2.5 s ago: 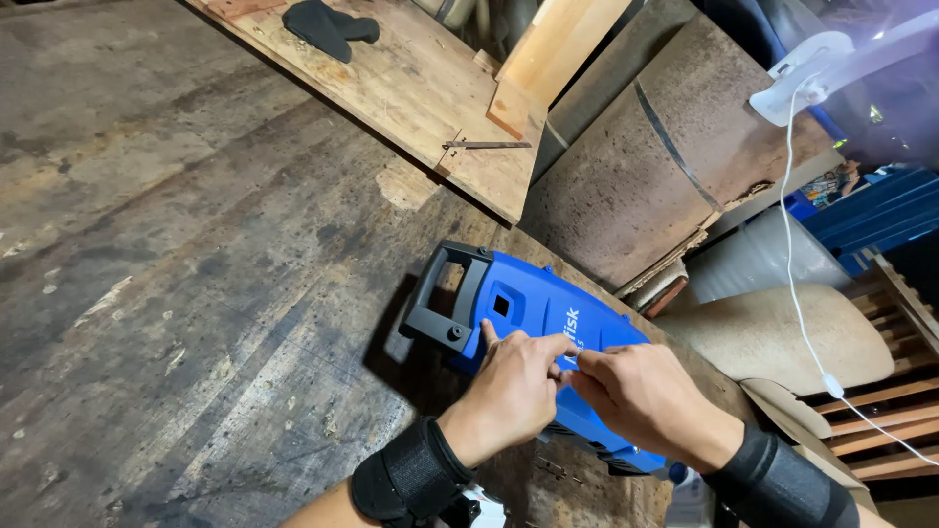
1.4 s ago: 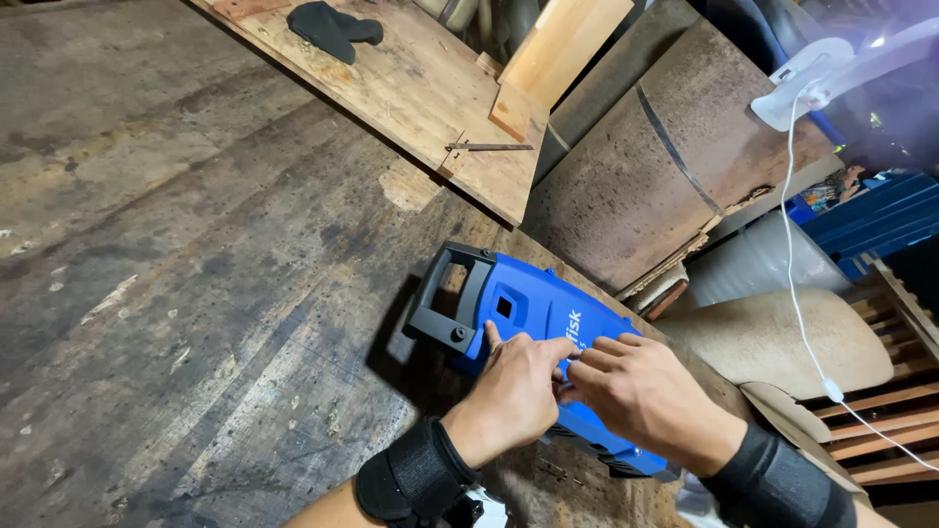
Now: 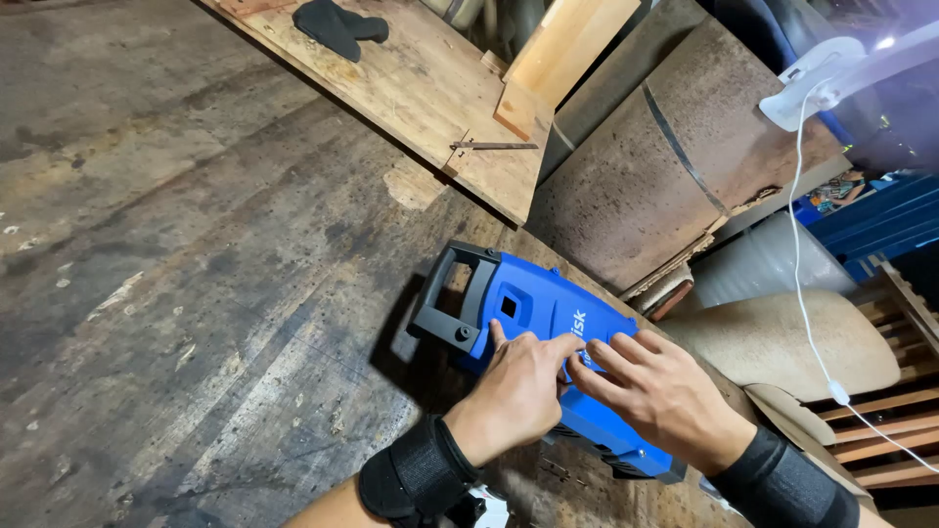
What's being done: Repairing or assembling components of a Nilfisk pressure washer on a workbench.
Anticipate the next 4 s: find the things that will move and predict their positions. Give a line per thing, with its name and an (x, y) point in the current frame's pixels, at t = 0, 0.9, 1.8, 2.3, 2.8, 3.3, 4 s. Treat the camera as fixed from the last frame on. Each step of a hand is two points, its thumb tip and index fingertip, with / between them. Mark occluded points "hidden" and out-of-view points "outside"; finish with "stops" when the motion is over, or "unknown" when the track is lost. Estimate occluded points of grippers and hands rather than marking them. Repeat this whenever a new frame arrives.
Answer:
left hand: (555, 384)/(579, 352) (550, 383)/(575, 353) (547, 392)/(569, 357) (543, 389)/(569, 366) (537, 393)/(571, 334) (529, 386)/(568, 343) (497, 366)/(511, 305)
right hand: (610, 396)/(578, 362) (572, 400)/(575, 375) (590, 406)/(558, 376) (557, 398)/(566, 385) (560, 404)/(585, 402) (554, 388)/(581, 401) (589, 444)/(614, 447)

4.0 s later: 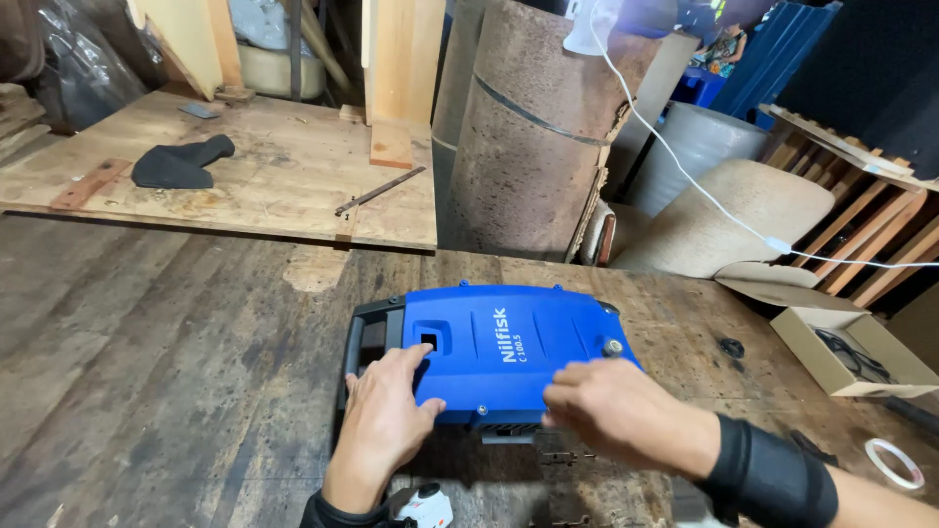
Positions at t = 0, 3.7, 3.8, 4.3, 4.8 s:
small metal hex key: hidden hidden hidden (526, 429) (464, 410)
left hand: (442, 406)/(428, 344) (387, 351)/(393, 344) (388, 357)/(393, 353) (387, 366)/(389, 359) (384, 371)/(388, 363)
right hand: (549, 429)/(571, 418) (709, 459)/(705, 445) (680, 465)/(676, 451) (534, 440)/(558, 431) (480, 404)/(492, 397)

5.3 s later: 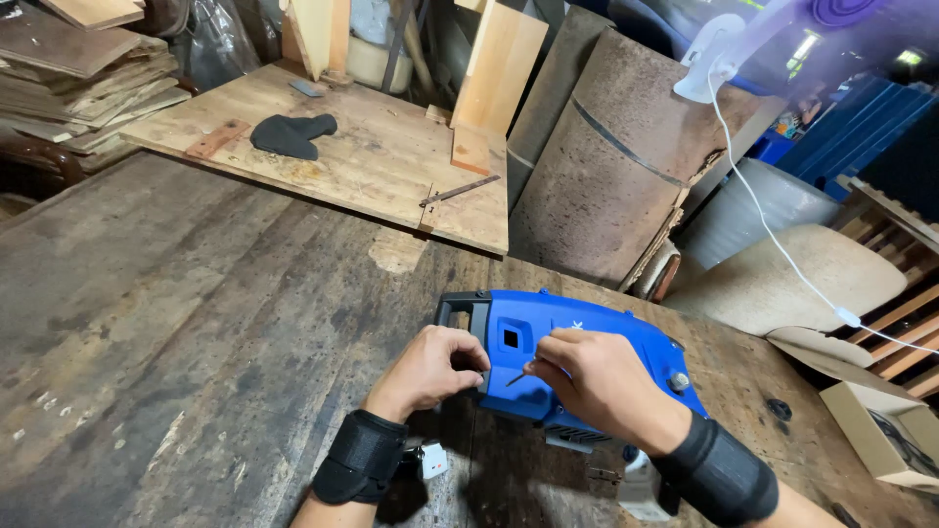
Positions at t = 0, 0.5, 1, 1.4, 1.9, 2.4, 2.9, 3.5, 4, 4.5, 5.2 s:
blue Nilfisk pressure washer: (572, 367) (572, 367) (572, 367) (572, 367) (572, 367) (551, 393) (573, 392) (581, 408) (590, 429) (582, 431) (582, 431)
small metal hex key: (521, 377) (495, 364) (488, 363) (527, 385) (588, 421) (667, 466) outside outside outside outside outside
left hand: (477, 379)/(483, 364) (477, 380)/(492, 352) (478, 381)/(490, 351) (496, 375)/(489, 360) (491, 376)/(486, 364) (473, 426)/(470, 402) (499, 501)/(524, 426) outside/(585, 479) outside outside/(652, 524) outside
right hand: (527, 372)/(547, 369) (502, 356)/(519, 354) (502, 360)/(511, 354) (496, 369)/(499, 355) (505, 365)/(506, 359) (693, 464)/(712, 462) outside outside outside outside outside

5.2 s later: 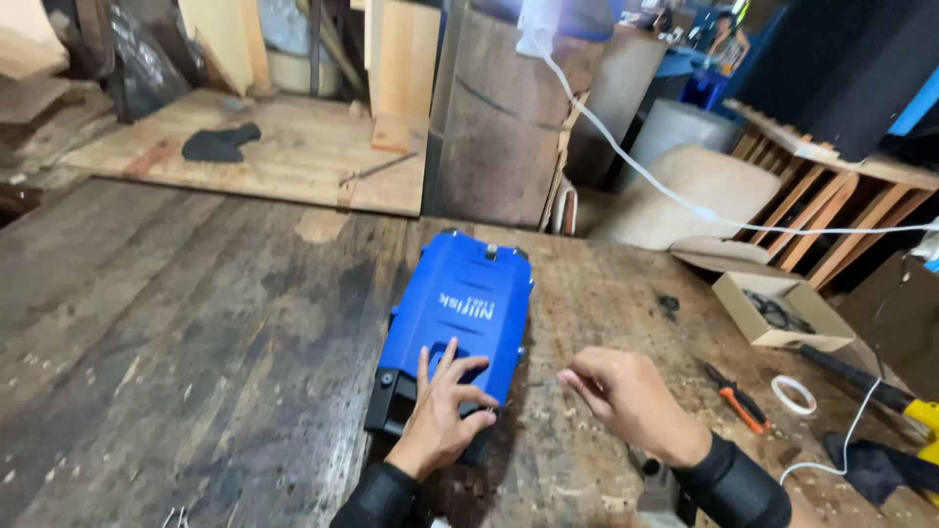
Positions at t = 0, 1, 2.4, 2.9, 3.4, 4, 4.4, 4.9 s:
small metal hex key: (550, 383) (501, 391) (482, 409) (486, 407) (483, 395) (498, 404) stops
right hand: (562, 376)/(583, 381) (510, 394)/(502, 377) (501, 410)/(498, 394) (503, 409)/(495, 388) (483, 389)/(491, 398) (524, 401)/(490, 376) (498, 403)/(525, 410) (520, 405)/(486, 393)

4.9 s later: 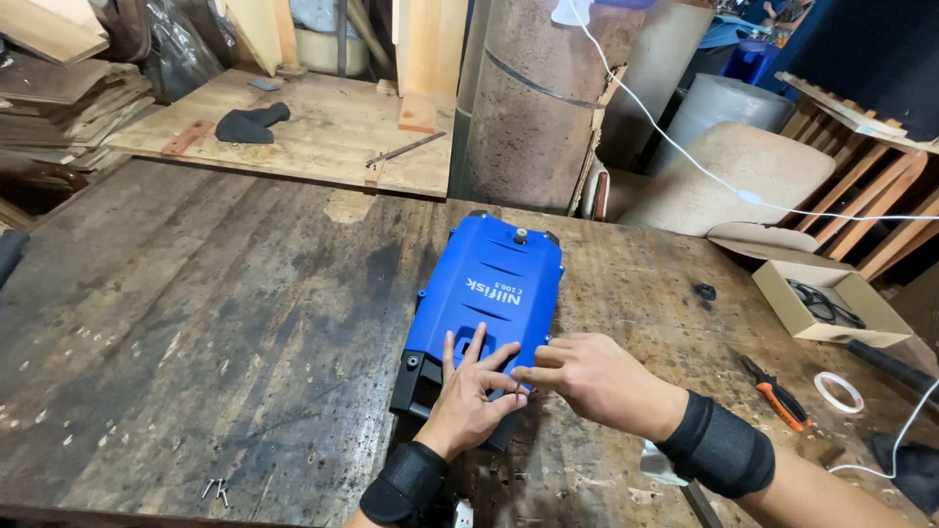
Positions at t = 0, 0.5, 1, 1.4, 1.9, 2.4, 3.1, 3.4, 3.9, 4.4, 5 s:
small metal hex key: (522, 387) (519, 388) (522, 370) (518, 385) (516, 384) (505, 377) (514, 373) (512, 387) stops
right hand: (554, 390)/(518, 376) (526, 403)/(539, 389) (523, 384)/(513, 356) (520, 383)/(544, 376) (533, 400)/(518, 376) (501, 363)/(501, 367) (519, 379)/(503, 357) (514, 381)/(537, 382) (527, 395)/(510, 373) (510, 375)/(529, 386) (519, 395)/(497, 368)

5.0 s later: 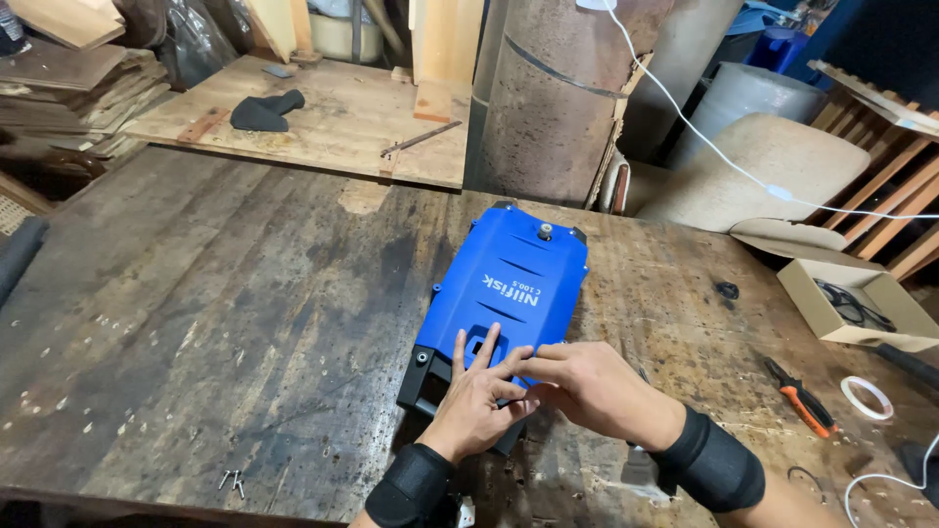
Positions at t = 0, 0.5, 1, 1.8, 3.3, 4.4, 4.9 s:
left hand: (533, 406)/(531, 406) (533, 410)/(531, 409) (531, 408)/(529, 410) (533, 408)/(531, 407) (534, 399)/(535, 381) (527, 406)/(525, 403) (521, 404)/(513, 406)
right hand: (532, 398)/(510, 370) (528, 383)/(550, 394) (544, 404)/(529, 382) (531, 397)/(512, 364) (520, 381)/(539, 390) (509, 364)/(520, 379) (532, 389)/(507, 364)

